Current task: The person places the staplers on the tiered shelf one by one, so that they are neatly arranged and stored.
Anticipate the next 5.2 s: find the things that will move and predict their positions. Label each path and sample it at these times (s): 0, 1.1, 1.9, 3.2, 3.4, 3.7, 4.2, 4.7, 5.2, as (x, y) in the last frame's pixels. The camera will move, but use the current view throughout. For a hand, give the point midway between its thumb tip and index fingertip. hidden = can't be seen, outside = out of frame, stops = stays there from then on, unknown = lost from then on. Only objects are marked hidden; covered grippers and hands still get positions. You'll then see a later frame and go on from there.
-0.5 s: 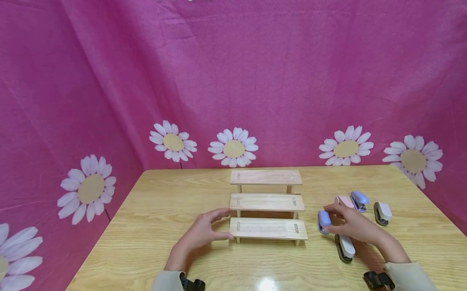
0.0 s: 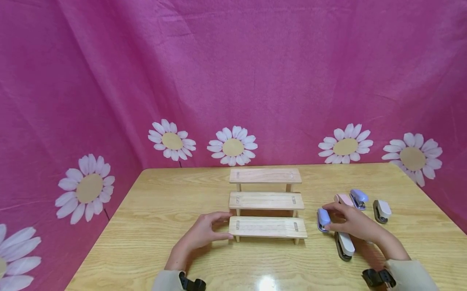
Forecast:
blue mini stapler: (323, 219) (321, 209) (316, 194) (287, 177) (282, 176) (275, 175) (263, 173) (253, 173) (248, 173)
right hand: (320, 214) (320, 203) (316, 189) (287, 175) (283, 174) (276, 172) (264, 171) (254, 170) (249, 169)

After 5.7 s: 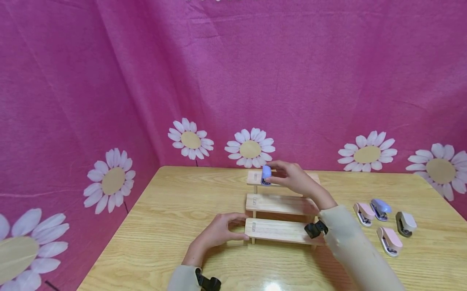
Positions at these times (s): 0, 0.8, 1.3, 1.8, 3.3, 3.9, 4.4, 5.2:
white and gray mini stapler: (366, 259) (366, 259) (366, 259) (366, 259) (366, 256) (364, 255) (356, 243) (340, 219)
right hand: (266, 171) (289, 173) (318, 184) (341, 202) (362, 245) (361, 246) (353, 237) (338, 214)

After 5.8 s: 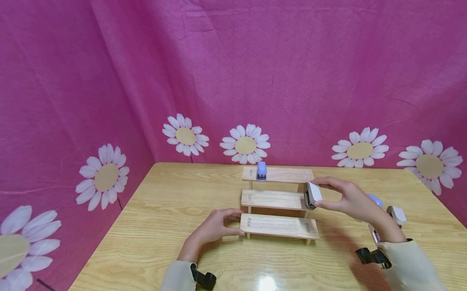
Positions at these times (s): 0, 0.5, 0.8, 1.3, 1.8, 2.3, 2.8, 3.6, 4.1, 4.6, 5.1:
white and gray mini stapler: (312, 196) (296, 182) (288, 178) (282, 173) stops
right hand: (312, 190) (298, 179) (290, 176) (284, 170) (280, 168) (279, 167) (283, 167) (318, 179) (349, 194) (369, 209) (378, 218)

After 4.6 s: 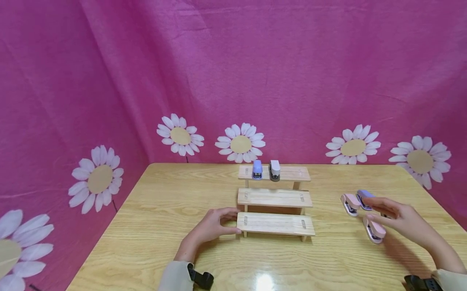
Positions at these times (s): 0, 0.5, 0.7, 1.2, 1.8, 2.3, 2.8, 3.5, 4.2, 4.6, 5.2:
pink mini stapler: (374, 230) (374, 230) (374, 229) (374, 229) (372, 225) (361, 214) (349, 200) (327, 183) (306, 175) (298, 172) (294, 171)
right hand: (363, 204) (371, 213) (371, 216) (371, 220) (368, 217) (358, 208) (346, 194) (326, 180) (306, 172) (298, 168) (293, 167)

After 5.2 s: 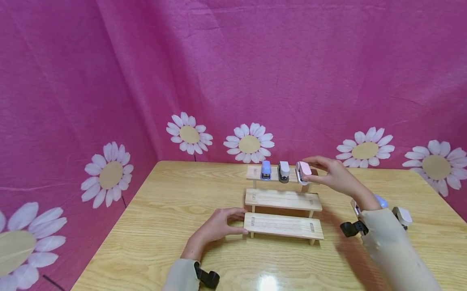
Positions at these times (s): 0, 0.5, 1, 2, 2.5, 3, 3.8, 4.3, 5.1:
pink mini stapler: (356, 209) (356, 209) (356, 209) (356, 209) (361, 209) (361, 208) (362, 210) (355, 202) (331, 195)
right hand: (303, 169) (302, 169) (309, 167) (353, 192) (357, 198) (356, 200) (358, 203) (352, 196) (330, 190)

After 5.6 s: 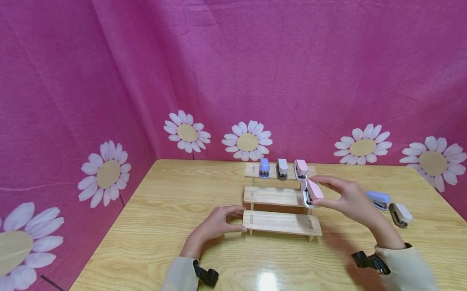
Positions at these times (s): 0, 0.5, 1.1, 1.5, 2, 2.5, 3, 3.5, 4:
pink mini stapler: (311, 193) (290, 193) (271, 194) (266, 194) stops
right hand: (310, 189) (289, 189) (270, 189) (265, 188) (264, 189) (264, 187) (278, 189) (315, 187) (363, 188)

